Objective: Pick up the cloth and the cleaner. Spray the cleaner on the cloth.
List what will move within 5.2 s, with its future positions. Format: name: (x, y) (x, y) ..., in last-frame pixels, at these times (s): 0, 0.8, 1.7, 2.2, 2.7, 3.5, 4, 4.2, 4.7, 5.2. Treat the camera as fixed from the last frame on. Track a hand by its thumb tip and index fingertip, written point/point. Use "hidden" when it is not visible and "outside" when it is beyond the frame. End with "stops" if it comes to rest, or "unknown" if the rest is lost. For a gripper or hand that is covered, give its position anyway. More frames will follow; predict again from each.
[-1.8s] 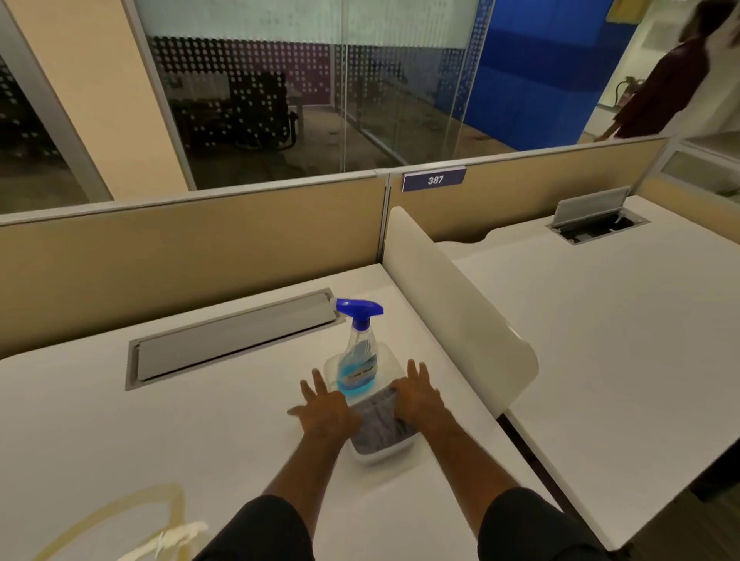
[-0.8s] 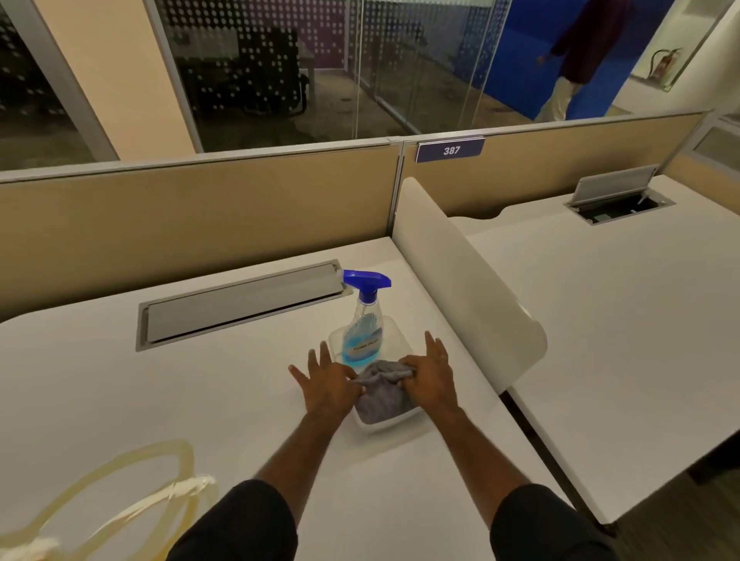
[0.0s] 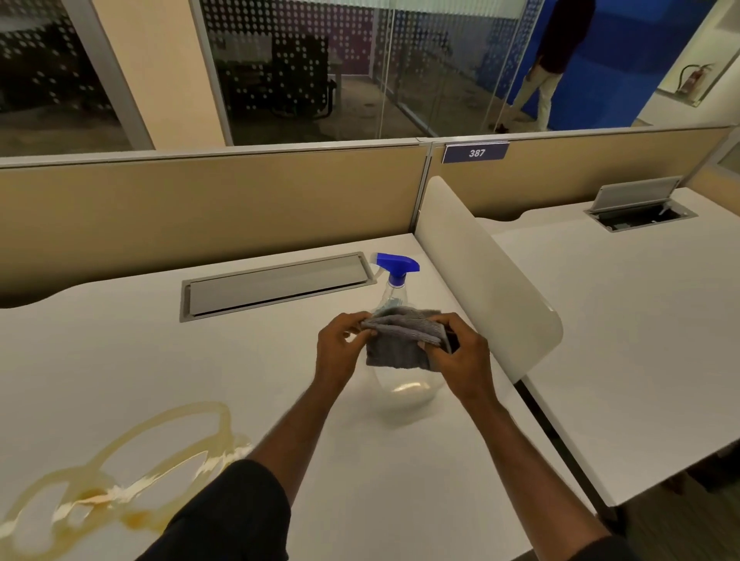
gray cloth: (404, 338) (280, 378) (217, 392) (150, 414) (46, 424) outside outside outside outside outside
spray bottle of blue cleaner: (394, 294) (394, 294) (386, 309) (356, 332) (150, 506) (169, 509) (245, 507) (187, 527) (203, 532) (225, 477)
left hand: (370, 327)/(368, 318) (228, 316)/(268, 331) (222, 306)/(241, 302) (154, 299)/(163, 357) (71, 291)/(72, 355) outside outside outside outside (9, 266)/(0, 340)
right hand: (420, 335)/(428, 321) (330, 374)/(324, 370) (373, 272)/(376, 267) (341, 296)/(334, 283) (53, 458)/(99, 464) (77, 468)/(120, 479) (157, 452)/(187, 460) (81, 493)/(110, 494) (78, 496)/(117, 500) (141, 425)/(165, 439)

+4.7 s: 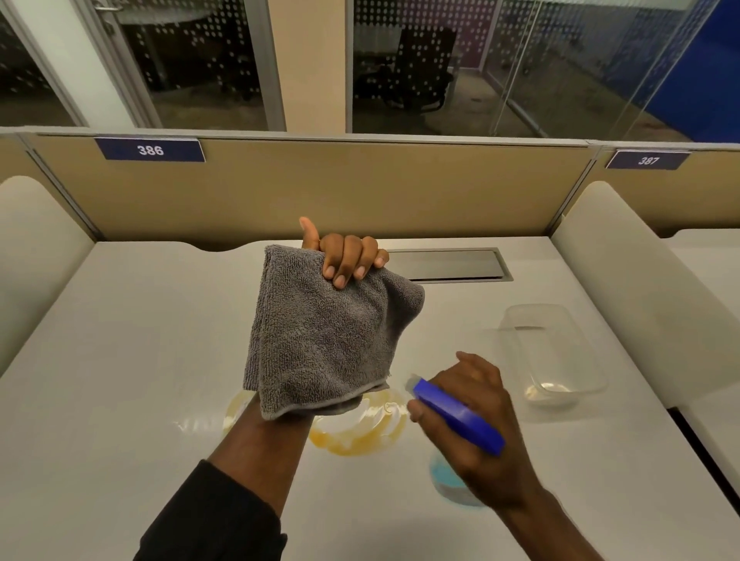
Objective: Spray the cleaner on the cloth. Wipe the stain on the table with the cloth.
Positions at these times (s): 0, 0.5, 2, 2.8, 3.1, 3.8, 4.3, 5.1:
gray cloth: (325, 332) (336, 331) (386, 338) (418, 356) (421, 345) (341, 378) (388, 408) (390, 383)
spray bottle of blue cleaner: (458, 456) (463, 418) (473, 280) stops
left hand: (320, 218)/(335, 273) (332, 219)/(348, 273) (361, 246)/(398, 285) (404, 262)/(412, 301) (392, 277)/(379, 323) (346, 361)/(337, 360) (366, 432)/(369, 418) (227, 356)/(221, 331)
right hand: (415, 399)/(425, 411) (447, 358)/(446, 374) (474, 232)/(472, 234) (502, 324)/(490, 324) (404, 376)/(433, 318) (391, 388)/(365, 434) (409, 392)/(384, 382) (373, 415)/(391, 381)

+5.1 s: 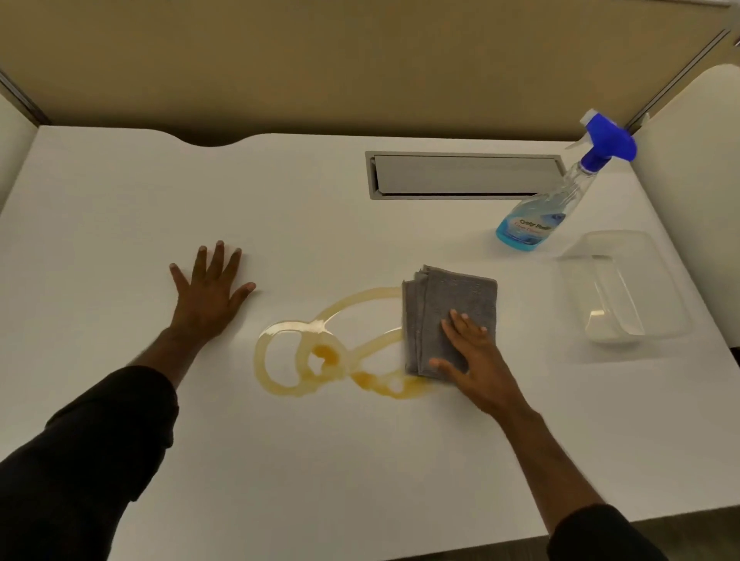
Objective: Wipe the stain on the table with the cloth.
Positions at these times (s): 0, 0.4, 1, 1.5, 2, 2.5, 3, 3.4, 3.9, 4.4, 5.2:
gray cloth: (449, 322) (440, 321) (481, 335) (418, 391) (370, 324) (409, 300) (415, 356) (321, 354) (378, 330) (315, 393) (368, 351)
right hand: (432, 359)/(446, 317) (397, 313)/(421, 279) (455, 326)/(465, 295) (392, 410)/(381, 364) (342, 336)/(334, 297) (381, 305)/(379, 270) (396, 374)/(379, 330) (294, 377)/(274, 336) (352, 336)/(344, 298) (293, 430)/(263, 391) (347, 368)/(328, 326)

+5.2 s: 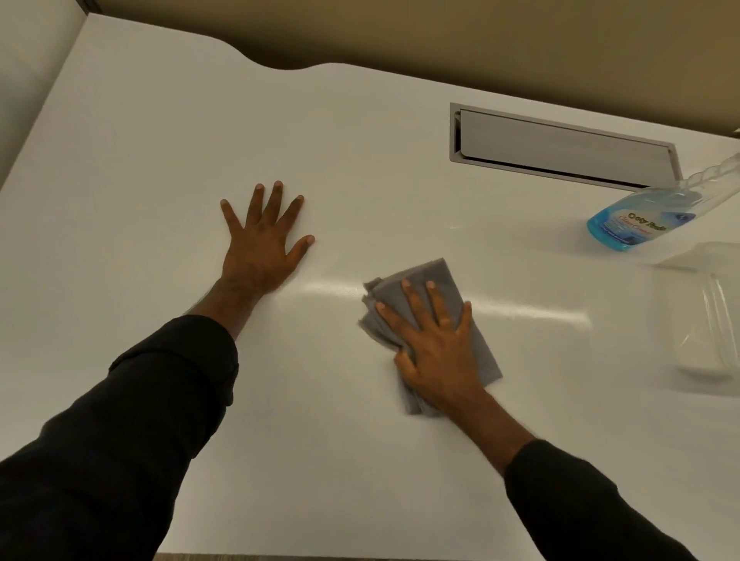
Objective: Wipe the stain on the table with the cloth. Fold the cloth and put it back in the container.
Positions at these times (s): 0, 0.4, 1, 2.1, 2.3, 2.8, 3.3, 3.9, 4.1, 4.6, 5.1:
gray cloth: (429, 335) (354, 364) (466, 331) (532, 318) (472, 369) (400, 255) (356, 312) (526, 293) (518, 337) (419, 361) (417, 360)
right hand: (401, 349)/(388, 299) (317, 386)/(300, 336) (438, 336)/(435, 290) (506, 309)/(513, 271) (437, 374)/(437, 325) (366, 247)/(375, 212) (322, 326)/(308, 284) (497, 279)/(521, 244) (488, 322)/(513, 285) (369, 350)/(388, 304) (461, 319)/(478, 311)

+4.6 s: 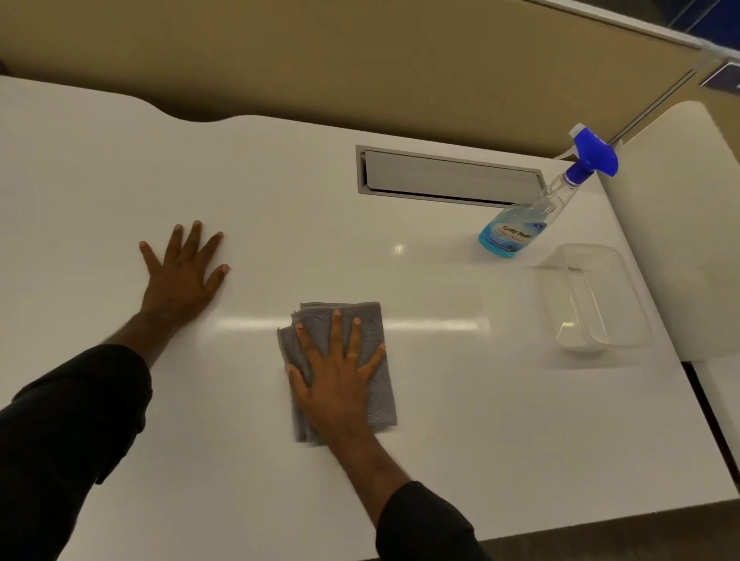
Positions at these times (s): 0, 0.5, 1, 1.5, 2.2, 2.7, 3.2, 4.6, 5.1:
gray cloth: (338, 370) (339, 372) (339, 371) (294, 333) (337, 362) (348, 363) (402, 394) (415, 435) (586, 403)
left hand: (221, 267)/(215, 235) (228, 268)/(219, 242) (296, 338)/(299, 363) (269, 316)/(310, 314) (298, 330)/(320, 329) (296, 338)/(303, 340) (301, 311)/(295, 343) (428, 382)/(419, 324) (561, 354)/(550, 328)
right hand: (290, 365)/(306, 321) (373, 327)/(390, 319) (342, 322)/(348, 319) (349, 340)/(340, 325) (395, 320)/(370, 324) (397, 347)/(388, 330) (478, 332)/(479, 352) (415, 343)/(443, 264) (636, 328)/(639, 278)

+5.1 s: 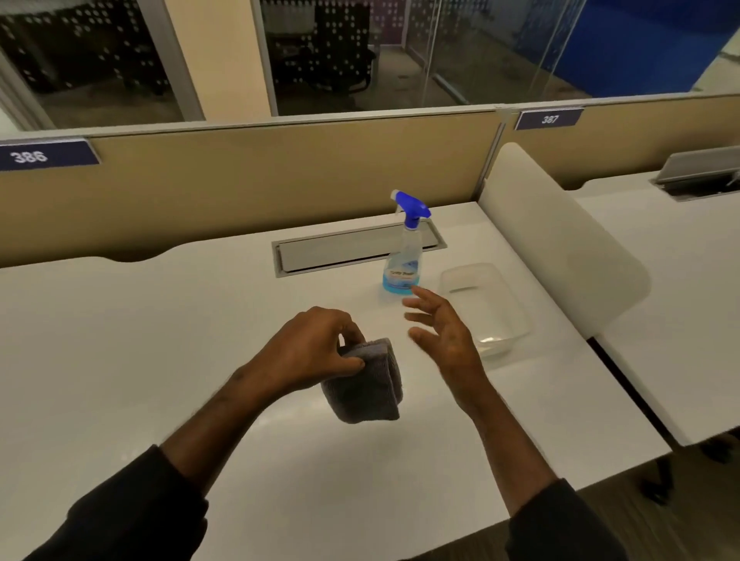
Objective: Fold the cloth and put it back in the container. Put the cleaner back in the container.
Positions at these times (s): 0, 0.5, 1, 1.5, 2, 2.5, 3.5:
gray cloth: (365, 383) (502, 303) (512, 293) (491, 320) (490, 321) (494, 314) (494, 314)
spray bottle of blue cleaner: (406, 251) (406, 251) (406, 251) (406, 251) (406, 251) (406, 251) (476, 234)
left hand: (367, 356)/(366, 339) (459, 286)/(457, 286) (480, 297)/(464, 307) (472, 320)/(453, 314) (474, 315)/(456, 280) (445, 296)/(417, 280) (477, 248)/(463, 236)
right hand: (407, 322)/(412, 287) (545, 304)/(510, 302) (524, 286)/(530, 280) (502, 309)/(507, 309) (498, 313)/(500, 309) (425, 237)/(430, 221) (484, 202)/(486, 188)

